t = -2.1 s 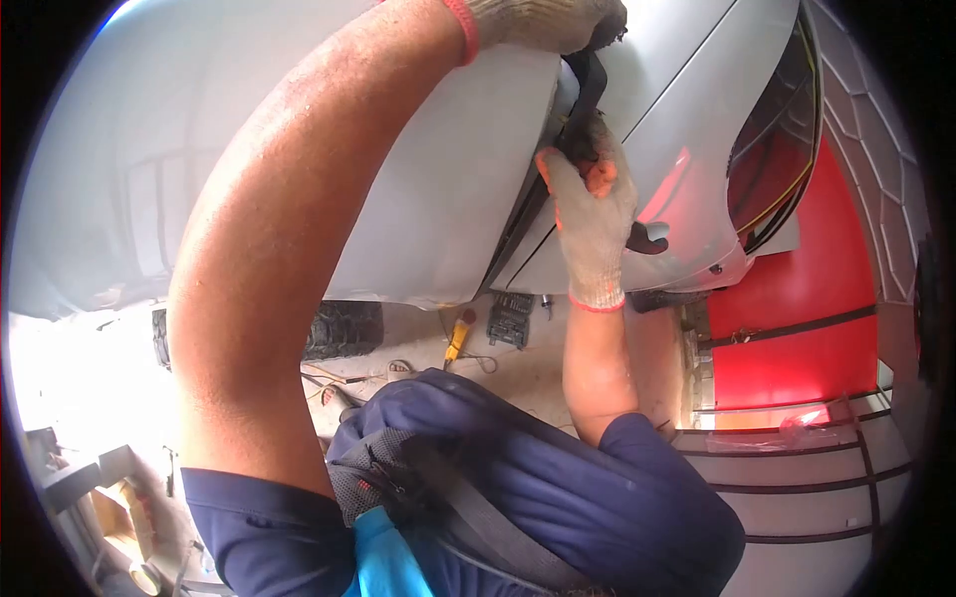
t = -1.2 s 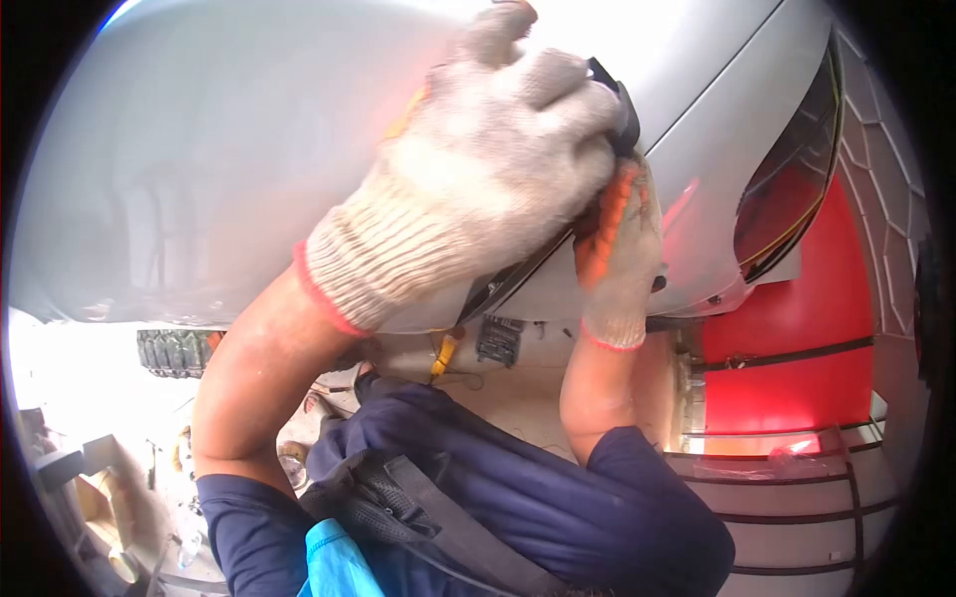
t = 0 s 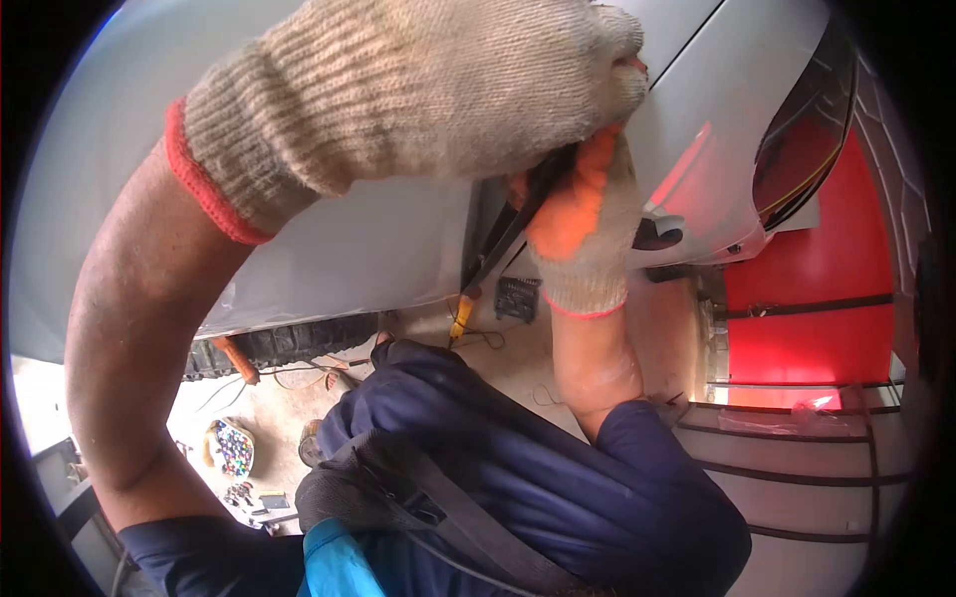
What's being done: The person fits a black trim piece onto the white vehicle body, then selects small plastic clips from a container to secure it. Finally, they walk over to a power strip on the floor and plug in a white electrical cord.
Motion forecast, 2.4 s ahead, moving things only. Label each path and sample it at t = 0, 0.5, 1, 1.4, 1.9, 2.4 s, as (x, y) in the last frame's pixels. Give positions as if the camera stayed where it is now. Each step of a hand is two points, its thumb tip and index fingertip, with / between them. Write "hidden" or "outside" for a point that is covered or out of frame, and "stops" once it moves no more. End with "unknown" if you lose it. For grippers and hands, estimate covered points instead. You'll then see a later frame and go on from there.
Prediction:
long black plastic trim strip: (526, 206) (524, 213) (527, 198) (533, 179) (507, 169) (509, 174)
left hand: (575, 89)/(595, 47) (568, 99)/(583, 57) (548, 122)/(618, 54) (397, 91)/outside (428, 16)/outside outside
right hand: (553, 113)/(548, 83) (623, 108)/(559, 97) (624, 92)/(545, 72) (620, 85)/(570, 51) (547, 88)/(532, 95) (566, 95)/(561, 67)

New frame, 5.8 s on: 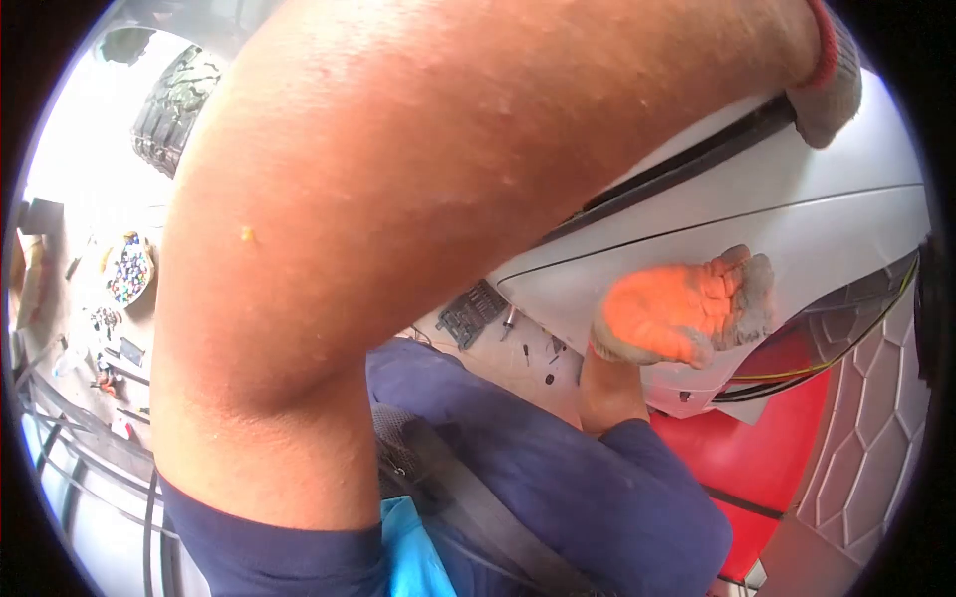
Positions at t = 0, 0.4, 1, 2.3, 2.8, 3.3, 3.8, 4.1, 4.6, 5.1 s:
long black plastic trim strip: hidden (653, 191) (722, 159) hidden (618, 213) (622, 205) (617, 203) (588, 212) (567, 223) (584, 202)
right hand: (674, 278)/(738, 192) (656, 265)/(732, 198) (901, 333)/(911, 252) unknown

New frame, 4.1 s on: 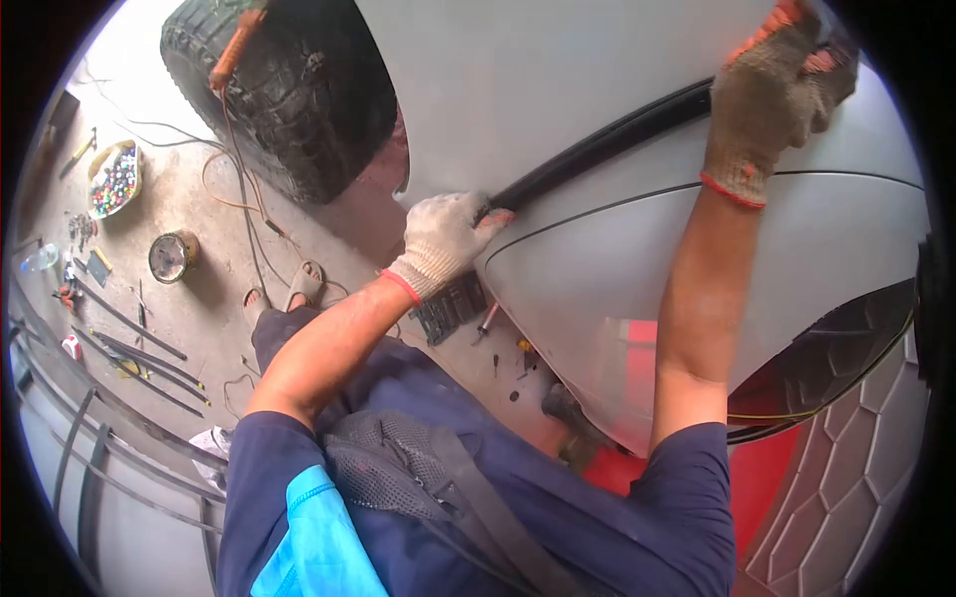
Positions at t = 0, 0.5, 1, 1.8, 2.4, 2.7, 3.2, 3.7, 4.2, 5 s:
long black plastic trim strip: (621, 134) (590, 163) (606, 159) (587, 147) (565, 161) (561, 162) (562, 162) (543, 170) (491, 209) (519, 198)
left hand: (509, 217)/(475, 214) (496, 231)/(471, 228) (506, 224)/(489, 208) (520, 211)/(485, 206) (518, 208)/(489, 203) (520, 208)/(489, 198) (518, 200)/(474, 189) (511, 204)/(472, 189) (467, 236)/(440, 221) (461, 238)/(446, 236)

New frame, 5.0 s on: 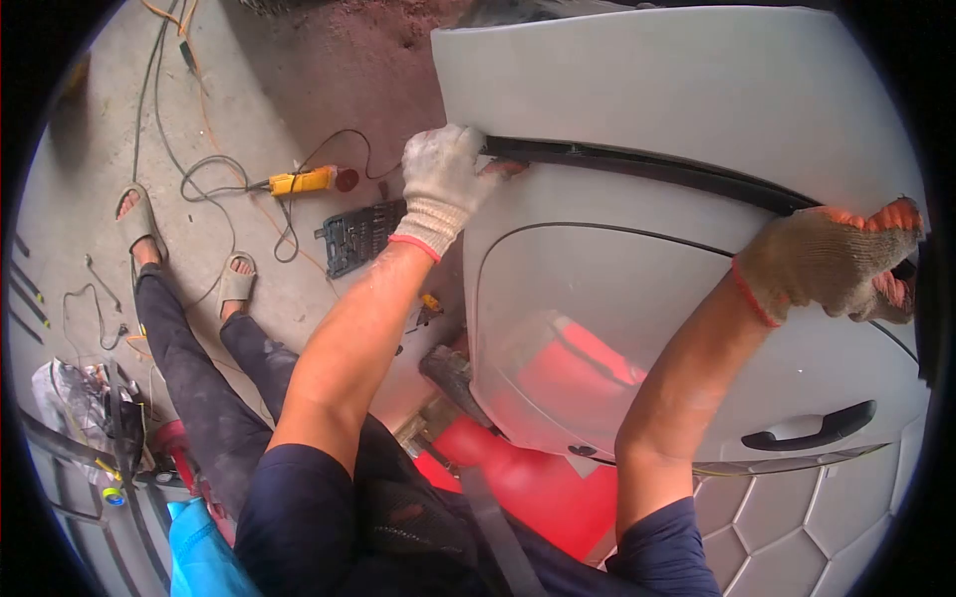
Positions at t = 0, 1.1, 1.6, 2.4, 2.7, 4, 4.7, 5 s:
long black plastic trim strip: (717, 181) (718, 176) (727, 181) (681, 172) (671, 159) (584, 161) (573, 164) (598, 163)
left hand: (505, 162)/(480, 146) (586, 174)/(536, 110) (575, 167)/(534, 115) (579, 163)/(532, 46) (521, 149)/(487, 59) (475, 160)/(474, 108) (473, 154)/(480, 107) (467, 156)/(486, 106)

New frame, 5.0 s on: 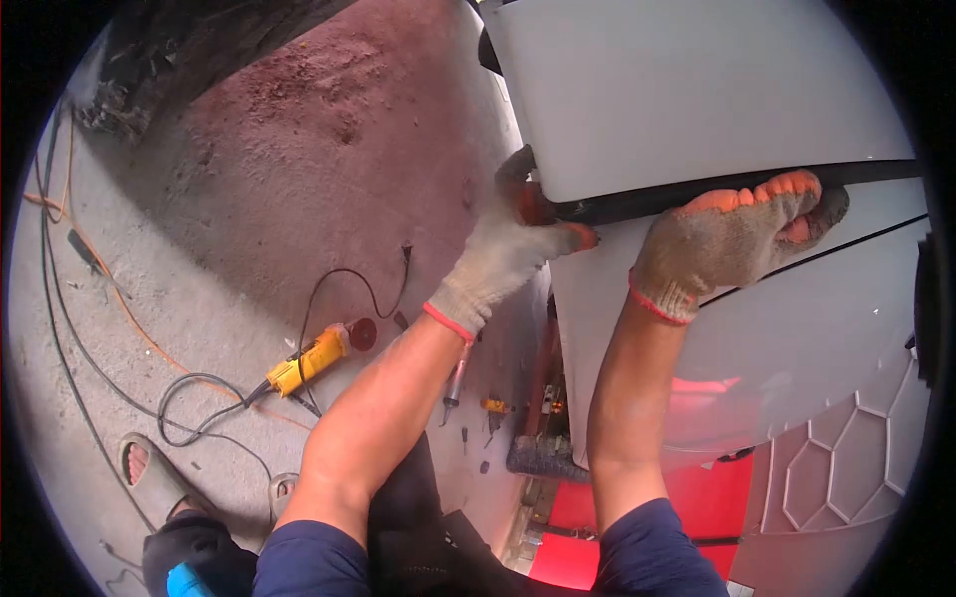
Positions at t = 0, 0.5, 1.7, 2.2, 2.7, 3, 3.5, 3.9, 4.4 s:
long black plastic trim strip: (814, 176) (810, 179) (803, 170) (796, 173) (788, 174) (774, 182) (768, 230) (768, 212) (765, 167)
left hand: (588, 231)/(561, 146) (594, 226)/(559, 147) (586, 231)/(551, 140) (583, 225)/(552, 135) (573, 212)/(552, 153) (565, 211)/(551, 164) (558, 248)/(556, 212) (567, 257)/(579, 219) (564, 236)/(527, 197)
right hand: (779, 194)/(780, 175) (757, 187)/(777, 174) (723, 189)/(728, 173) (642, 220)/(624, 163) (635, 222)/(622, 167) (626, 218)/(624, 173) (633, 233)/(606, 190) (635, 224)/(603, 164) (629, 230)/(590, 193)

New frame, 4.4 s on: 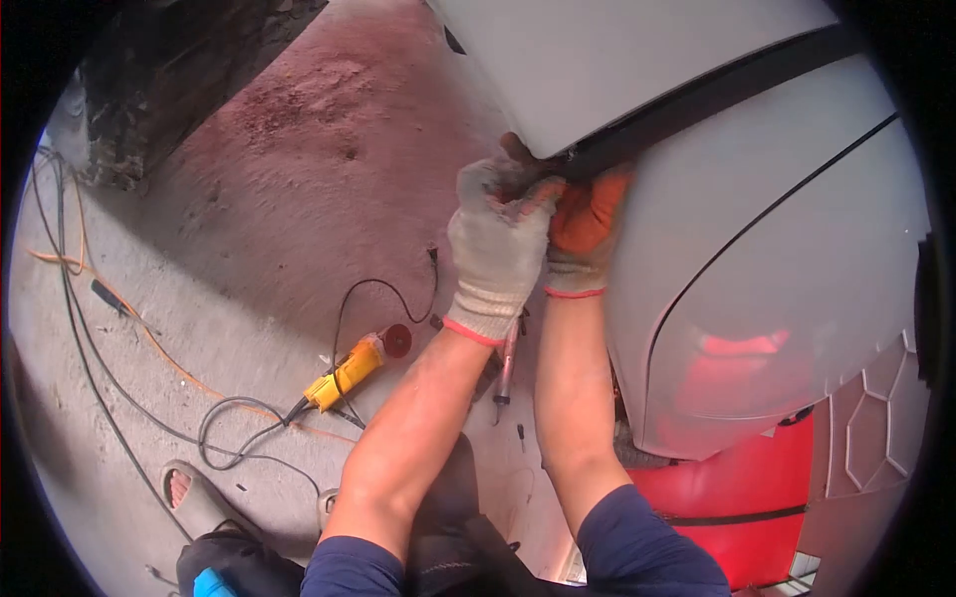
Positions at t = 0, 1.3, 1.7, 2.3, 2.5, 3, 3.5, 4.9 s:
long black plastic trim strip: (754, 75) (754, 99) (662, 47) (726, 65) (736, 81) (728, 93) (744, 95) (759, 24)
left hand: (565, 195)/(518, 163) (581, 177)/(531, 121) (666, 154)/(666, 57) (556, 158)/(537, 125) (520, 118)/(524, 103) (534, 138)/(533, 115) (574, 180)/(543, 119) (585, 161)/(483, 69)
right hand: (633, 176)/(582, 145) (595, 182)/(583, 157) (588, 167)/(568, 133) (611, 137)/(643, 112) (645, 128)/(664, 87) (634, 133)/(706, 113) (625, 133)/(693, 107) (642, 130)/(646, 104)

